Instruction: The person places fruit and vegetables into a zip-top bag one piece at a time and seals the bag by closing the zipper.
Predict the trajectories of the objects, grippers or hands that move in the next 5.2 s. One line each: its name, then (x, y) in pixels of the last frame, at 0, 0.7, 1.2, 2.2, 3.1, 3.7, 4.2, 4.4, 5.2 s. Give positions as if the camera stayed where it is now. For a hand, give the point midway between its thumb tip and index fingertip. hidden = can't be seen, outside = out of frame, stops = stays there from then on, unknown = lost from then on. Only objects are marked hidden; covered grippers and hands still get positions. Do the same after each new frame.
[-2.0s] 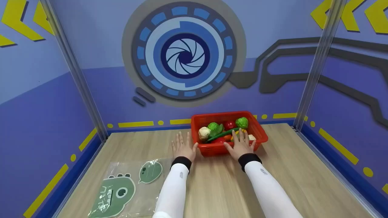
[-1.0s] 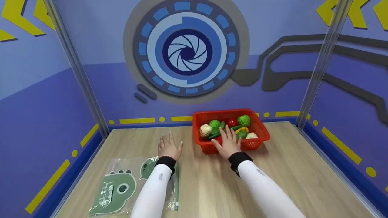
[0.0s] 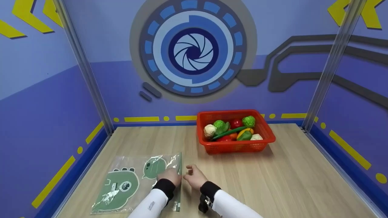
clear zip-top bag with green dinosaur print: (139, 183) (146, 183) (151, 186) (154, 184) (154, 182) (156, 181) (157, 179) stops
red plastic basket: (235, 131) (235, 131) (235, 131) (235, 131) (235, 131) (237, 139) (239, 149) (239, 152) (243, 165)
left hand: (181, 178) (181, 175) (173, 169) (177, 167) (177, 165) (178, 164) stops
right hand: (188, 173) (186, 173) (187, 181) (214, 158) (233, 144) (233, 155) (235, 168) (236, 173) (238, 191)

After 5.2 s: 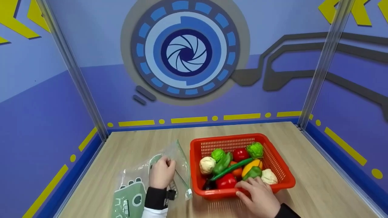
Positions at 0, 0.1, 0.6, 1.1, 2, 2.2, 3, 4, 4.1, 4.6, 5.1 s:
cream-white cauliflower: (207, 165) (207, 165) (207, 165) (207, 165) (204, 162) (204, 162) (205, 156) (188, 151) (186, 154) (178, 162) hidden
right hand: (236, 193) (236, 194) (232, 180) (211, 155) (203, 167) (204, 169) (204, 160) (184, 154) (182, 157) (176, 168) (178, 174)

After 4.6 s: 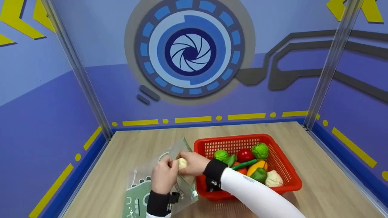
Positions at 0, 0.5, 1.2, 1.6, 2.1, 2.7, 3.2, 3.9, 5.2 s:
round red tomato: (245, 156) (245, 156) (245, 156) (245, 156) (245, 156) (245, 156) (245, 156) hidden (239, 147)
right hand: (180, 168) (181, 175) (180, 171) (179, 165) (195, 151) (233, 137) (238, 146) (239, 158) (239, 141)

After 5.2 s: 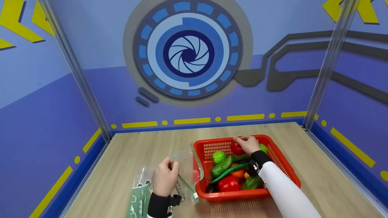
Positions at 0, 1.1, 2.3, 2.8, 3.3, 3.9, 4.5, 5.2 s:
round red tomato: (238, 148) (233, 143) (184, 169) hidden hidden (151, 175) stops
right hand: (238, 142) (233, 135) (184, 174) (184, 176) (183, 174) (180, 171) (185, 163) (219, 143)

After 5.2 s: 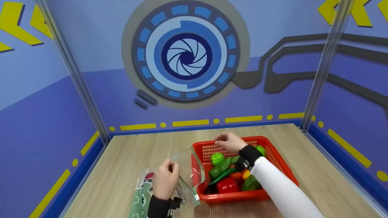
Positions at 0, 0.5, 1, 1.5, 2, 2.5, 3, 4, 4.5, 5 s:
round green cabbage: (259, 151) (259, 151) (254, 154) (249, 154) (249, 150) (246, 146) (229, 141) (186, 165) hidden hidden
right hand: (217, 144) (247, 140) (251, 149) (248, 156) (249, 148) (244, 143) (228, 141) (185, 167) (183, 176) (180, 172)

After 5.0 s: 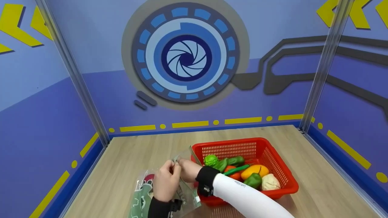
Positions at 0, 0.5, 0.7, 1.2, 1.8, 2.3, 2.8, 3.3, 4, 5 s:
long green pepper with stem: (221, 165) (221, 165) (221, 165) (221, 165) (221, 165) (221, 165) (214, 170) (214, 170) (216, 159) (217, 145)
right hand: (180, 173) (181, 176) (181, 175) (184, 167) (210, 153) (216, 164) (216, 173) (217, 174) (216, 164) (212, 141)

